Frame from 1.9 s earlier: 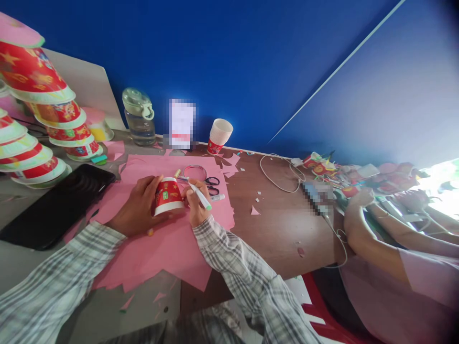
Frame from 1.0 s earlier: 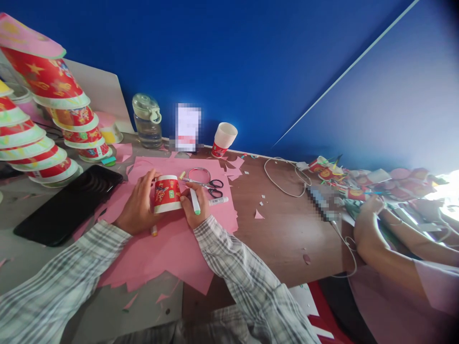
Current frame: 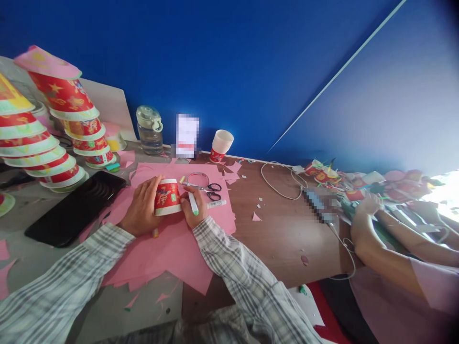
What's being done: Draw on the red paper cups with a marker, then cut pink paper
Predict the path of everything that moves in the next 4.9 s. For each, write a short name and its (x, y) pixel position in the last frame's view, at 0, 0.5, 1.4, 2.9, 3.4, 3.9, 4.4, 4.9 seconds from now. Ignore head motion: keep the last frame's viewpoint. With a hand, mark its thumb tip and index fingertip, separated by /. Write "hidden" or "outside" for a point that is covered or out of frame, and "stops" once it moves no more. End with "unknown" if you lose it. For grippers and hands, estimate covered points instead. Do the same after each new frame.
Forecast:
white marker with green end: (193, 203) (192, 202) (194, 205) (189, 215) (201, 213) (189, 217) (193, 221) (188, 221)
right hand: (182, 200)/(184, 188) (182, 199)/(183, 187) (186, 200)/(189, 187) (183, 205)/(182, 196) (193, 206)/(189, 193) (184, 212)/(180, 199) (181, 212)/(176, 207) (176, 215)/(171, 210)

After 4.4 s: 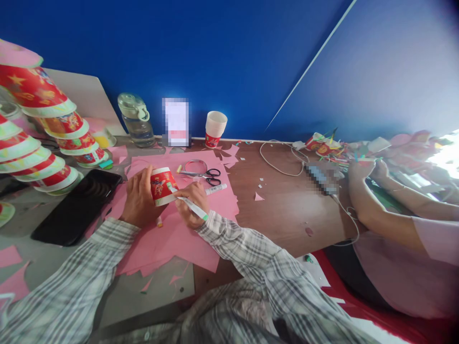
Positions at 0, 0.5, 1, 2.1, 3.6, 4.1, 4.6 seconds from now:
right hand: (179, 199)/(173, 196) (174, 203)/(169, 199) (179, 201)/(174, 204) (179, 203)/(174, 209) (177, 205)/(171, 199) stops

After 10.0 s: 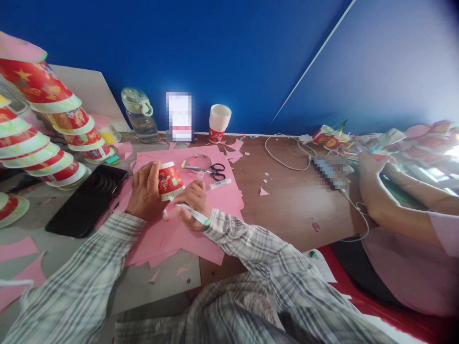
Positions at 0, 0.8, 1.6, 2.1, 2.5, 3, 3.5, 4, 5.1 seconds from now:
white marker with green end: (192, 213) (195, 212) (195, 212) (197, 211) (192, 214) (193, 212) (193, 213) (194, 204) (199, 184)
left hand: (171, 189)/(157, 162) (169, 190)/(159, 163) (170, 190)/(159, 163) (170, 190)/(159, 163) (170, 190)/(160, 163) (169, 189)/(160, 163) (169, 189)/(160, 163) (173, 190)/(156, 162) (171, 188)/(148, 159)
right hand: (176, 207)/(173, 205) (178, 205)/(174, 206) (179, 203)/(176, 207) (180, 202)/(179, 208) (174, 207)/(173, 209) (173, 205)/(174, 207) (175, 206)/(173, 208) (184, 200)/(179, 189) (190, 181)/(188, 175)

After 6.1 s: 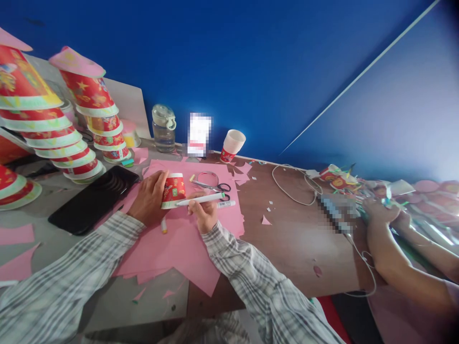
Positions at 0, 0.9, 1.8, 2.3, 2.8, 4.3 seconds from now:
left hand: (174, 199)/(165, 171) (173, 198)/(168, 171) (173, 199)/(168, 172) (176, 202)/(169, 173) (179, 201)/(163, 166) (212, 308)/(232, 272)

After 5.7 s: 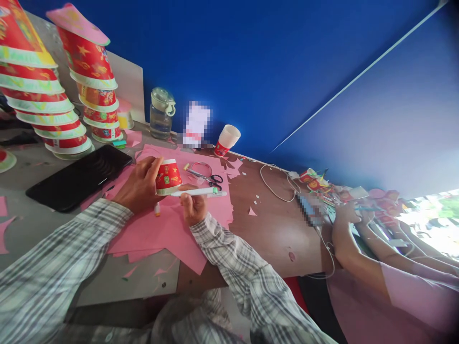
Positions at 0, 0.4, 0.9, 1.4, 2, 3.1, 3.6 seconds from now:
white marker with green end: (195, 191) (194, 191) (195, 192) (192, 193) (189, 195) (196, 199) (186, 202)

